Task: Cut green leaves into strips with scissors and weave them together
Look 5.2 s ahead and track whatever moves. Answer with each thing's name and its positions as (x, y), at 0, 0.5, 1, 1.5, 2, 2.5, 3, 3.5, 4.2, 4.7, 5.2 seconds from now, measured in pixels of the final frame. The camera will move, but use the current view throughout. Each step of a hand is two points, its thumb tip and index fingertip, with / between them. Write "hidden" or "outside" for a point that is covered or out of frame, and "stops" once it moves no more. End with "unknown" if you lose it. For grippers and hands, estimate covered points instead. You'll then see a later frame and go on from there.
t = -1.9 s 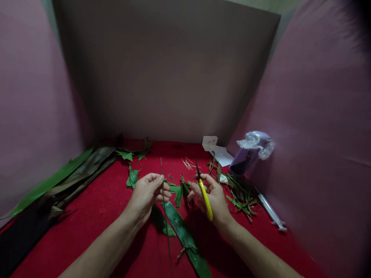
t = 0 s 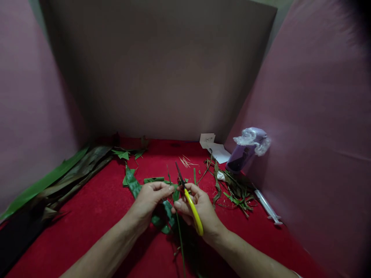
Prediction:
long thin green leaf strip: (177, 213) (174, 214) (175, 212) (177, 209) (177, 210) (177, 211) (178, 211) (181, 209) (178, 209) (164, 197) (162, 198)
left hand: (175, 186)/(172, 194) (164, 176)/(162, 183) (164, 174)/(168, 179) (170, 182)/(170, 186) (169, 181)/(169, 185) (165, 179)/(165, 181) (164, 179)/(163, 182) (169, 183)/(171, 182) (173, 185)/(173, 190) (155, 171)/(152, 173) (149, 168)/(147, 167)
right hand: (174, 202)/(181, 191) (172, 208)/(179, 195) (173, 206)/(180, 193) (176, 201)/(180, 192) (173, 203)/(180, 192) (172, 205)/(181, 193) (175, 203)/(180, 191) (180, 201)/(177, 191) (173, 203)/(182, 191) (174, 208)/(175, 196) (173, 212)/(175, 196)

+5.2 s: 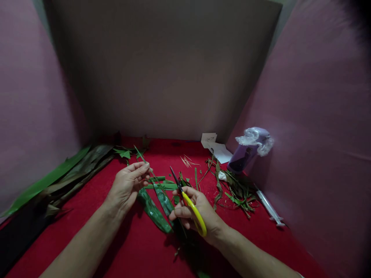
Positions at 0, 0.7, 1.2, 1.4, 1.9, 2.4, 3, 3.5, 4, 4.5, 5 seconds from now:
scissors with yellow and red handles: (187, 200) (186, 201) (184, 202) (183, 202) (183, 202) (182, 203) (180, 207) stops
long thin green leaf strip: (162, 197) (161, 196) (163, 199) (165, 201) (167, 201) (169, 201) (172, 198) stops
left hand: (150, 167)/(148, 166) (147, 167)/(146, 165) (151, 170)/(149, 172) (158, 175)/(156, 177) (156, 174)/(155, 174) (162, 179)/(160, 178) (163, 180)/(161, 179) (165, 183)/(162, 181) stops
right hand: (173, 211)/(176, 196) (172, 210)/(178, 195) (171, 210)/(178, 194) (170, 207)/(173, 192) (171, 208)/(171, 192) (172, 209)/(175, 195) (169, 215)/(176, 190) (167, 216)/(177, 189) (168, 215)/(176, 190) (168, 214)/(176, 190) (170, 212)/(175, 191)

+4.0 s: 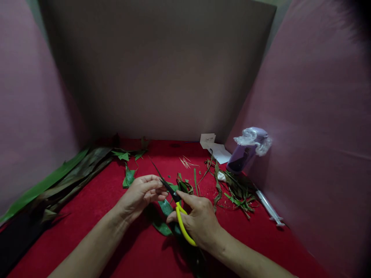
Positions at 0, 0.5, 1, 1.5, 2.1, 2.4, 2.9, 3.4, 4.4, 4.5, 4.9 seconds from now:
scissors with yellow and red handles: (179, 208) (179, 208) (179, 208) (179, 207) (179, 207) (179, 207) (179, 207) (179, 207) (188, 196) stops
long thin green leaf strip: (173, 201) (173, 201) (173, 200) (173, 201) (172, 201) (172, 201) (171, 201) (172, 202) (180, 209) (181, 210) (181, 211)
left hand: (164, 185)/(162, 184) (164, 185)/(161, 184) (163, 182)/(162, 183) (163, 183)/(160, 182) (163, 183)/(160, 183) (163, 184)/(160, 183) (165, 184)/(161, 184) (165, 183)/(162, 183) (168, 189)/(166, 190) (170, 192)/(168, 192) (174, 194)/(177, 191)
right hand: (167, 217)/(175, 192) (167, 217)/(175, 192) (169, 214)/(174, 193) (168, 217)/(175, 192) (168, 218)/(176, 191) (168, 216)/(174, 194) (169, 215)/(173, 195) (171, 212)/(171, 200) (176, 200)/(180, 187) stops

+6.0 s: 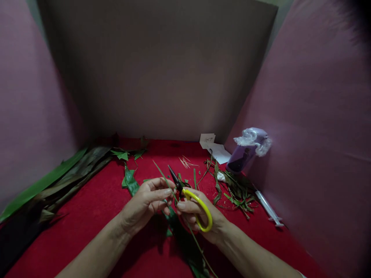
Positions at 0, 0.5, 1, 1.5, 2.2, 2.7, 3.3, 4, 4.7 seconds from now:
scissors with yellow and red handles: (189, 196) (187, 197) (185, 201) (185, 202) (184, 203) (184, 202) (184, 202) (185, 202) (186, 200)
left hand: (172, 191)/(174, 188) (172, 190)/(172, 192) (172, 189)/(172, 191) (172, 189)/(171, 192) (171, 189)/(170, 190) (169, 188)/(168, 192) (169, 188)/(167, 189) stops
right hand: (178, 205)/(180, 201) (176, 207)/(179, 192) (173, 212)/(177, 194) (171, 215)/(177, 196) (172, 216)/(176, 194) (171, 215)/(178, 193) (170, 213)/(177, 194) (171, 213)/(179, 193) (174, 205)/(180, 191)

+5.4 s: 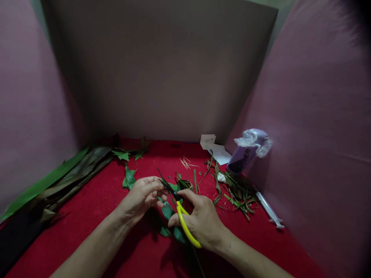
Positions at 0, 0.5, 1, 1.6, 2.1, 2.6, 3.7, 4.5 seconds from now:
long thin green leaf strip: (179, 215) (180, 216) (180, 215) (180, 214) (180, 214) (180, 214) (175, 205) (175, 207)
left hand: (165, 186)/(166, 187) (166, 186)/(167, 188) (166, 186)/(166, 188) (167, 186)/(165, 186) (166, 186)/(165, 188) (167, 186)/(166, 188) (159, 178)/(157, 178) (162, 181)/(160, 179)
right hand: (168, 223)/(175, 196) (170, 218)/(175, 196) (171, 215)/(174, 197) (172, 215)/(174, 200) (174, 214)/(173, 202) (175, 213)/(173, 205) (171, 218)/(173, 199) (169, 219)/(176, 196)

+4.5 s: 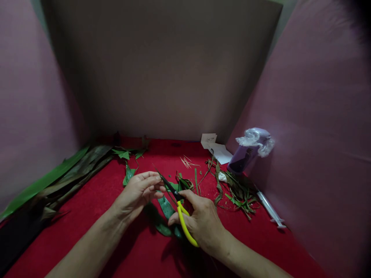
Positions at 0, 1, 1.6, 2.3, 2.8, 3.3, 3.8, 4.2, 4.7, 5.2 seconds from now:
scissors with yellow and red handles: (180, 208) (181, 207) (191, 195) (208, 178) (205, 175) (207, 181) (207, 181) (207, 181) (203, 182) (208, 170)
long thin green leaf strip: (176, 206) (176, 205) (181, 205) (181, 207) (181, 208) (178, 204) (179, 207) (189, 196) (180, 198) (167, 183)
left hand: (163, 180)/(161, 178) (164, 182)/(163, 179) (162, 181)/(161, 180) (161, 179)/(161, 181) (164, 182)/(162, 182) (162, 180)/(161, 181) (155, 175)/(154, 176) (176, 206)/(191, 205) (189, 225)/(203, 229) (160, 187)/(168, 186)
right hand: (170, 218)/(177, 195) (173, 211)/(177, 195) (180, 197)/(186, 187) (212, 180)/(210, 174) (208, 177)/(207, 174) (180, 202)/(180, 203) (179, 215)/(183, 219) (187, 195)/(186, 198) (200, 177)/(197, 180) (212, 177)/(213, 168)

